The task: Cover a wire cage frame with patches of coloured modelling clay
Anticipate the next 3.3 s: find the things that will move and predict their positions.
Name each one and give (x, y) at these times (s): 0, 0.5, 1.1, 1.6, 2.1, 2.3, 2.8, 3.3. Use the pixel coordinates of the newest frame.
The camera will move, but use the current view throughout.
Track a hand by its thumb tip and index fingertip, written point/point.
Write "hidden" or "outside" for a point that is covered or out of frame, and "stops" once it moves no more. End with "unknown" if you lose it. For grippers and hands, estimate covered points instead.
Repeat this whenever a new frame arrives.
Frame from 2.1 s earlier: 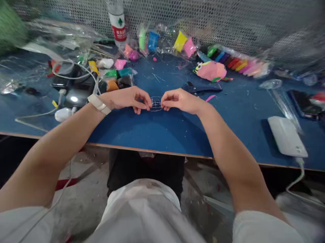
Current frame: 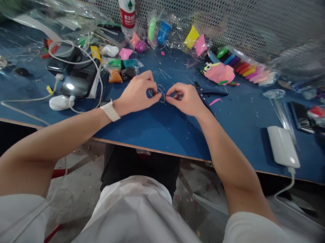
small wire cage frame: (161, 94) (160, 94) (159, 94) (157, 95) (153, 100) (155, 99) (159, 99) (159, 98)
left hand: (160, 94)/(154, 96) (162, 95)/(160, 95) (163, 92)/(160, 95) (161, 89)/(159, 95) (158, 92)/(155, 96) (157, 93)/(155, 90) (156, 101)/(154, 100) (154, 93)/(157, 89)
right hand: (162, 99)/(167, 98) (156, 98)/(161, 86) (156, 96)/(161, 90) (162, 92)/(164, 87) (158, 106)/(161, 98) (158, 100)/(163, 98) (159, 91)/(165, 91) (163, 90)/(160, 92)

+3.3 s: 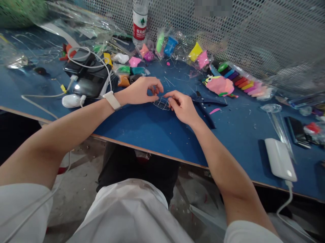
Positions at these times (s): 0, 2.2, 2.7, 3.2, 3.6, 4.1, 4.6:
round white puck with cable: (72, 101) (72, 101) (72, 101) (72, 101) (72, 101) (76, 104) (74, 111)
right hand: (167, 97)/(164, 98) (175, 90)/(173, 86) (176, 90)/(177, 82) (177, 90)/(178, 80) (171, 94)/(171, 84) (167, 96)/(167, 86) (119, 115)/(112, 109)

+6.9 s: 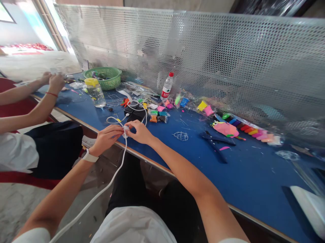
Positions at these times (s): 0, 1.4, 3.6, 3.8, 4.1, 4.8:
left hand: (121, 133)/(124, 135) (117, 130)/(121, 128) unknown
right hand: (125, 131)/(123, 128) (157, 125)/(158, 125) (186, 125)/(186, 129) stops

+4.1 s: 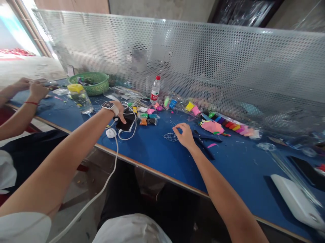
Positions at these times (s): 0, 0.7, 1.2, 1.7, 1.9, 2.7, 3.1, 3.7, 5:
left hand: (124, 123)/(120, 116) (135, 120)/(127, 115) (124, 121)/(120, 115) (124, 123)/(123, 120) (124, 123)/(122, 119) (123, 121)/(123, 121) (151, 124)/(149, 125) (171, 122)/(175, 122) (171, 133)/(172, 133)
right hand: (173, 127)/(174, 130) (173, 126)/(173, 130) (171, 128)/(172, 131) (173, 127)/(173, 131) (172, 127)/(172, 131) (172, 127)/(171, 132) (165, 140)/(166, 132) (167, 141)/(169, 134) (177, 131)/(175, 132)

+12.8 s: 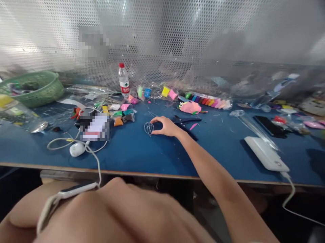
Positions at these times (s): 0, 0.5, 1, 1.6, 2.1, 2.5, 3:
right hand: (151, 133)/(150, 124) (151, 133)/(150, 124) (151, 133)/(150, 123) (152, 133)/(150, 124) (152, 133)/(151, 123) (152, 133)/(150, 123) (161, 127)/(160, 116)

